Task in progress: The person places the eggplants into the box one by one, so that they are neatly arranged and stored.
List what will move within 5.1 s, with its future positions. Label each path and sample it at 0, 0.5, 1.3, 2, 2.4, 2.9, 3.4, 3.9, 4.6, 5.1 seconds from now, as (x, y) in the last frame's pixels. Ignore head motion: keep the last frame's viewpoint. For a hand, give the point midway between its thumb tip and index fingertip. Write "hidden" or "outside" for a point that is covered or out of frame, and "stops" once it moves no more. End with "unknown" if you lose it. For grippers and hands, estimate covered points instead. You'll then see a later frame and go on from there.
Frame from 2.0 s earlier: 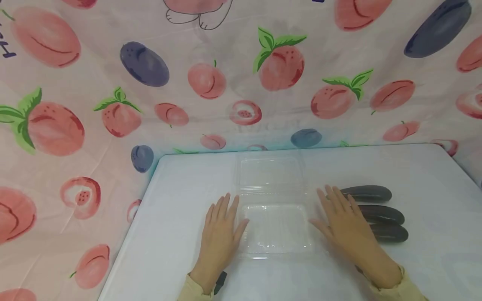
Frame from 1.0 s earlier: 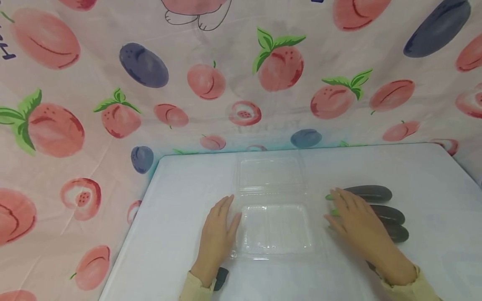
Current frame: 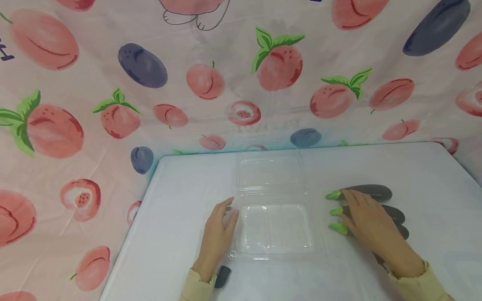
dark purple eggplant with green stem: (371, 213) (371, 213) (370, 213) (369, 213) (369, 212) (368, 209) (367, 206) (363, 202) (357, 198) (349, 197)
right hand: (342, 203) (345, 203) (349, 210) (348, 210) (349, 209) (348, 206) (348, 205) (344, 201) (341, 198) (333, 197)

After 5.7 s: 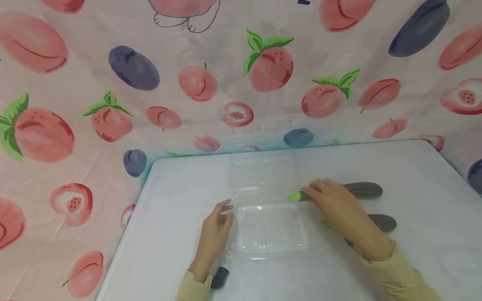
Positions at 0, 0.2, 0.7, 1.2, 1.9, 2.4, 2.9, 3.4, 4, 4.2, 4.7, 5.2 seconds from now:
dark purple eggplant with green stem: (325, 195) (320, 196) (308, 196) (297, 197) (281, 198) (276, 201) (272, 204) (271, 206) stops
right hand: (309, 197) (306, 198) (293, 199) (283, 200) (267, 203) (262, 206) (257, 208) (257, 210) (256, 211) (257, 211) (257, 211) (261, 209)

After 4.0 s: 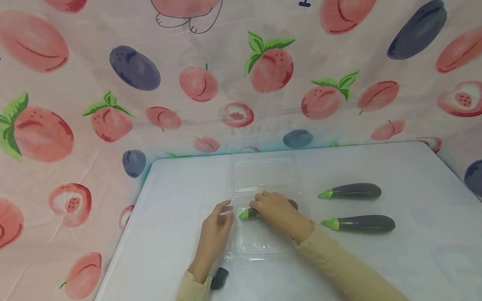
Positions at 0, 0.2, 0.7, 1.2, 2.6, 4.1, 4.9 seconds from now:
right hand: (256, 212) (257, 212) (257, 212) (261, 209) (287, 208) (311, 209) (329, 215)

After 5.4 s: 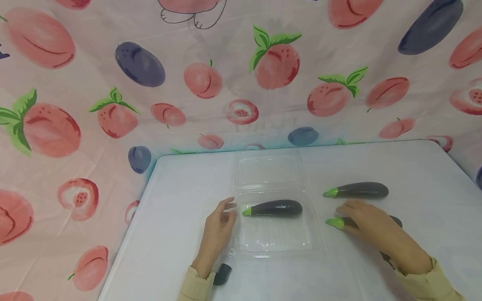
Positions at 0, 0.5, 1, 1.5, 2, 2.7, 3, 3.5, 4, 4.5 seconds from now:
dark purple eggplant with green stem: (367, 222) (367, 223) (367, 220) (365, 215) (362, 211) (352, 208) (345, 206) (329, 205) (315, 206) (303, 208)
right hand: (339, 221) (341, 225) (339, 220) (339, 214) (336, 210) (326, 207) (320, 207) (304, 207) (293, 209) (281, 212)

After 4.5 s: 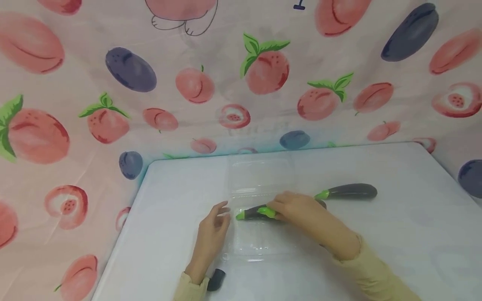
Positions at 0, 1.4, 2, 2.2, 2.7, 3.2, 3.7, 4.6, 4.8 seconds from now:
dark purple eggplant with green stem: (294, 210) (272, 222) (270, 223) stops
right hand: (274, 214) (252, 227) (250, 227) (251, 227) (248, 226) (248, 227) (250, 225) (270, 216) (276, 213)

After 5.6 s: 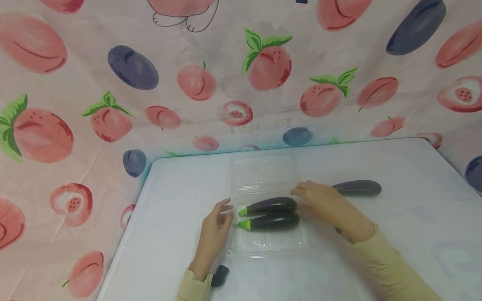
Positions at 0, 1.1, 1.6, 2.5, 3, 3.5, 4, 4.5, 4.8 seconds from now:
dark purple eggplant with green stem: (352, 188) (352, 188) (352, 188) (351, 187) (352, 187) (353, 187) (351, 187) (345, 187) (340, 187)
right hand: (297, 201) (317, 191) (323, 191) (330, 190) (329, 191) (330, 189) (329, 186) (321, 186) (317, 186)

